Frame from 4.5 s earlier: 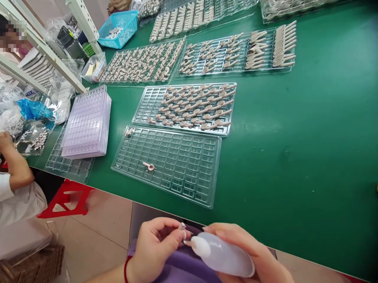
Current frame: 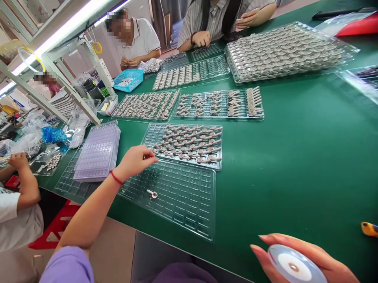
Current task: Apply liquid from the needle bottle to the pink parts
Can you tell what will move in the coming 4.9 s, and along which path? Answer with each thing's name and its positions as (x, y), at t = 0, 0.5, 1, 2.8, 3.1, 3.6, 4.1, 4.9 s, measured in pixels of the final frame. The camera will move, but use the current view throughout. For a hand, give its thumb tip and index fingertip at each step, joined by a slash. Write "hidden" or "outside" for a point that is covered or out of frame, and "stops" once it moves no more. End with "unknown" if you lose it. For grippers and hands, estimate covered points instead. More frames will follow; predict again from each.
translucent needle bottle: hidden hidden (245, 271) hidden outside outside outside outside
pink earbud shell: (152, 193) (153, 195) (196, 248) (198, 264) (206, 273) outside outside (192, 260)
left hand: (157, 160)/(153, 164) (160, 198)/(153, 196) (191, 245)/(190, 232) (201, 266)/(203, 274) (211, 277)/outside outside outside (190, 262)/(196, 259)

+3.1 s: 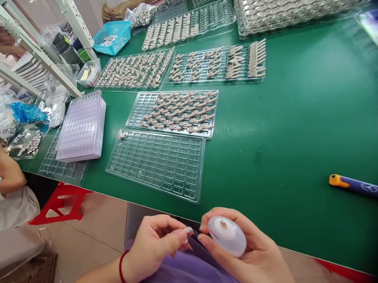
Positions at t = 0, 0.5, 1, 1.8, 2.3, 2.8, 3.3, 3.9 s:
translucent needle bottle: (227, 235) (230, 245) (235, 249) (230, 233) (218, 243) (216, 244) (215, 244) (197, 251)
pink earbud shell: (187, 231) (194, 242) (195, 246) (175, 222) (167, 207) (167, 207) (167, 207) (176, 228)
left hand: (191, 235)/(192, 239) (199, 246)/(201, 251) (202, 252)/(203, 254) (173, 224)/(178, 221) (162, 210)/(167, 205) (163, 209)/(167, 205) (163, 210)/(167, 205) (180, 226)/(181, 231)
right hand: (199, 231)/(206, 221) (200, 240)/(209, 232) (203, 243)/(213, 235) (213, 237)/(221, 212) (214, 247)/(209, 225) (211, 243)/(204, 226) (210, 244)/(205, 224) (205, 238)/(189, 233)

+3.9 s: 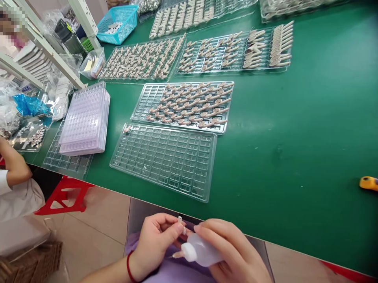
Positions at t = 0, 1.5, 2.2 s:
translucent needle bottle: (204, 249) (200, 241) (226, 255)
right hand: (212, 237)/(196, 231) (207, 229)/(194, 228) (206, 240)/(213, 233)

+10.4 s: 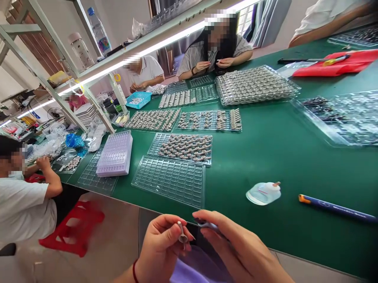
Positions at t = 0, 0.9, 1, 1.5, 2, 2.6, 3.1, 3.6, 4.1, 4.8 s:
small metal hand tool: (207, 226) (195, 230) (195, 230) (195, 230) (194, 231) (195, 232) (194, 232) (194, 234) (194, 235) (198, 237)
left hand: (180, 225)/(183, 224) (187, 231)/(186, 229) stops
right hand: (204, 232)/(191, 219) (197, 231)/(192, 228) (198, 231)/(191, 228) (197, 232)/(191, 232) stops

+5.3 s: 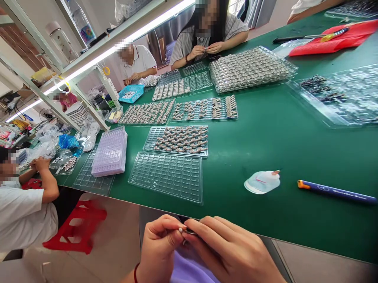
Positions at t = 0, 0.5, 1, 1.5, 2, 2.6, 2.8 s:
small metal hand tool: (193, 233) (194, 234) (196, 238) (196, 235) (196, 234) (209, 234) (210, 231)
right hand: (194, 232)/(187, 232) (194, 233)/(188, 231) (194, 232)/(188, 233) (195, 231)/(188, 230) (196, 232)/(188, 230) (198, 232)/(206, 242) (191, 225)/(195, 227)

